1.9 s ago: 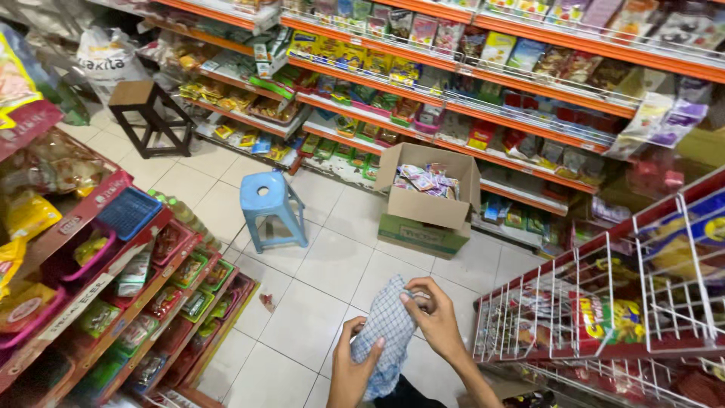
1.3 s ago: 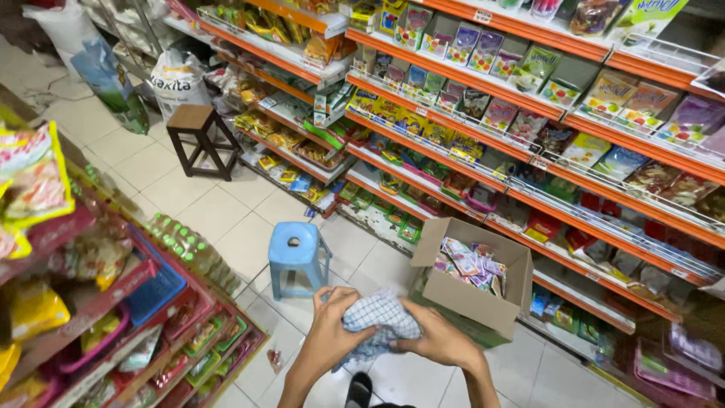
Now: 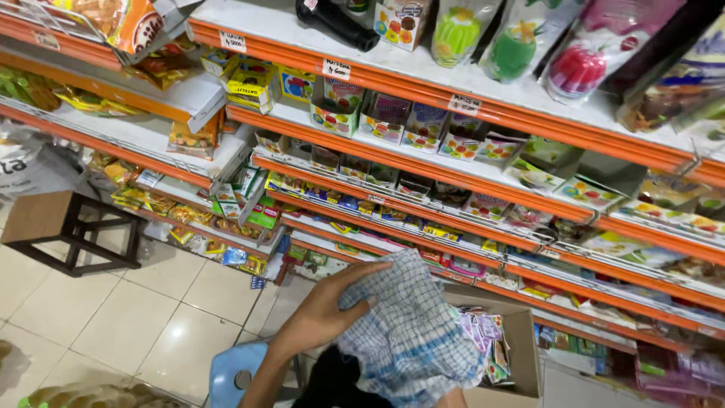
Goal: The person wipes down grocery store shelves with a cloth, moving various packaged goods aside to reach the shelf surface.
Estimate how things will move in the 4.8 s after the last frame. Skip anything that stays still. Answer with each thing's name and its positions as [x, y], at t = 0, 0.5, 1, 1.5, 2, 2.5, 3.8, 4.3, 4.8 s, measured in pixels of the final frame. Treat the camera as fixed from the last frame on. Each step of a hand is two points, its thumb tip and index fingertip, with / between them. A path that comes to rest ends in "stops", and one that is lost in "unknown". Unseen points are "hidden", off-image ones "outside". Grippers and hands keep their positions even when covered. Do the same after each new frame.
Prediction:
blue and white checkered cloth: [406, 326] [373, 262] [413, 208] [400, 107] [412, 113] [437, 120] [371, 97] [405, 102] [395, 126]
black handheld barcode scanner: [334, 23] [334, 23] [334, 23] [326, 28] [327, 35] [332, 33] [317, 27] [327, 34] [326, 39]
left hand: [369, 306]/[386, 267] [319, 216]/[316, 183] [332, 74]/[343, 41] [336, 67]/[350, 35] [336, 66]/[343, 33] [339, 61]/[340, 38] [326, 66]/[328, 27] [327, 56]/[326, 20] [327, 47]/[318, 3]
right hand: [397, 309]/[397, 287] [370, 250]/[375, 234] [398, 189]/[416, 177] [374, 136]/[392, 103] [394, 122]/[411, 100] [424, 141]/[452, 118] [345, 109]/[370, 86] [373, 113]/[412, 91] [361, 127]/[407, 116]

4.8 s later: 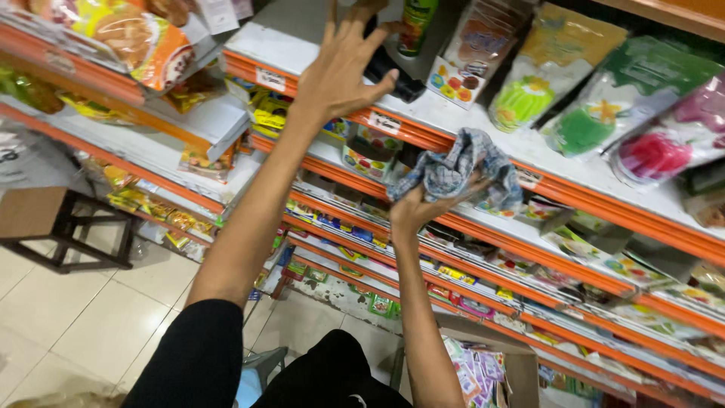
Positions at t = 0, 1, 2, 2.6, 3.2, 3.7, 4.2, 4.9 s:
blue and white checkered cloth: [459, 172] [323, 116] [294, 86] [316, 96] [375, 117] [347, 82] [304, 138] [311, 359]
black handheld barcode scanner: [385, 66] [385, 66] [385, 66] [381, 78] outside outside outside outside
left hand: [393, 78]/[389, 29] [310, 149]/[302, 117] [307, 79]/[291, 49] [340, 112]/[334, 76] [415, 104]/[419, 72] [385, 68]/[373, 43] [333, 115]/[316, 88] [303, 367]/[326, 361]
right hand: [419, 168]/[474, 164] [329, 150]/[324, 93] [380, 136]/[383, 96] [377, 95]/[386, 51] outside outside outside outside

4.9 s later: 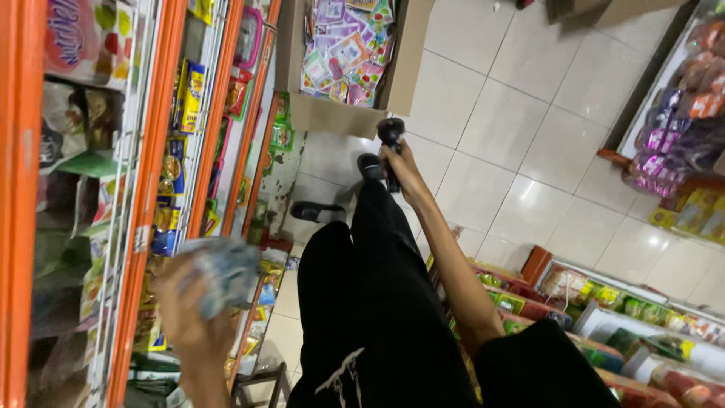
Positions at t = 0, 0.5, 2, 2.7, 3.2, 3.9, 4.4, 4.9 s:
blue and white checkered cloth: [222, 274] [301, 266] outside outside outside outside outside outside
black handheld barcode scanner: [392, 147] [354, 39] hidden hidden hidden hidden hidden hidden
left hand: [236, 279]/[222, 260] [271, 261]/[259, 243] outside outside outside outside outside outside
right hand: [385, 148]/[388, 145] [346, 66]/[378, 32] outside outside outside outside outside outside

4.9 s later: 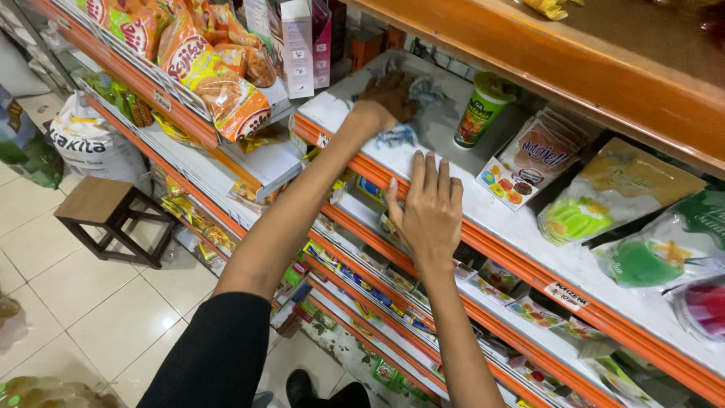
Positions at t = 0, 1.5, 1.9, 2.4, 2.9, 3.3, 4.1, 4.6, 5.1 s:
blue and white checkered cloth: [406, 108] [396, 162] [361, 131] [406, 139] [392, 124] [476, 183] [593, 266] [635, 284] [652, 283]
left hand: [417, 105]/[410, 76] [400, 181]/[397, 147] [363, 132]/[347, 106] [413, 158]/[393, 131] [395, 134]/[383, 121] [489, 188]/[464, 163] [612, 300]/[566, 260] [663, 314]/[624, 276] [657, 300]/[685, 272]
right hand: [397, 176]/[426, 154] [401, 181]/[424, 184] [409, 177]/[434, 162] [414, 172]/[433, 152] [417, 188]/[436, 161] [658, 314]/[680, 309] [675, 303]/[667, 308] [667, 303]/[673, 311] [609, 322]/[669, 313]

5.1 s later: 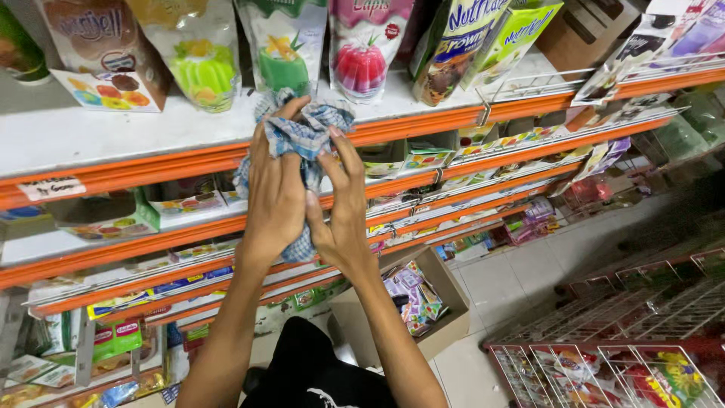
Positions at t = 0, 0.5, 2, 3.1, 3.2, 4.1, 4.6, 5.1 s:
blue and white checkered cloth: [297, 142] [254, 144] [365, 145] [407, 143] [396, 143] [425, 156] [303, 182] [371, 161]
left hand: [305, 153]/[306, 117] [138, 229]/[144, 204] [200, 123]/[143, 56] [202, 108]/[111, 36] [201, 106]/[115, 37] [195, 114]/[127, 75] [198, 109]/[116, 63] [375, 137]/[375, 105]
right hand: [306, 190]/[322, 153] [227, 185]/[234, 156] [338, 162]/[360, 146] [390, 147]/[409, 145] [378, 141]/[397, 138] [418, 162]/[431, 152] [289, 202]/[309, 177] [350, 173]/[380, 144]

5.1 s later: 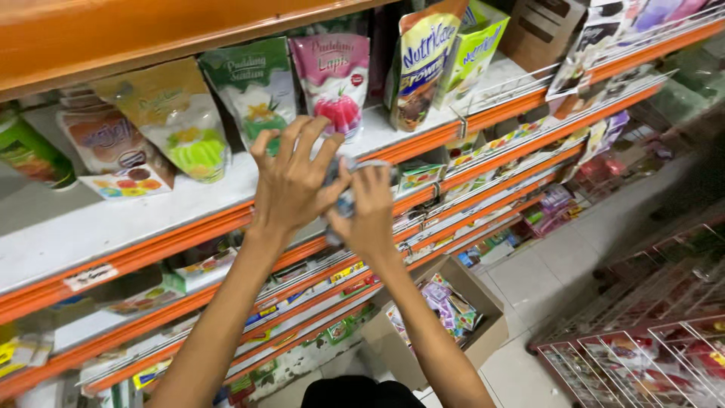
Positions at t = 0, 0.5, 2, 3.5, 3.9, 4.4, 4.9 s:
blue and white checkered cloth: [349, 187] [441, 136] outside outside outside outside hidden
left hand: [345, 166]/[339, 137] [338, 147]/[329, 119] outside outside unknown
right hand: [332, 201]/[354, 169] [431, 133]/[450, 129] outside outside outside unknown

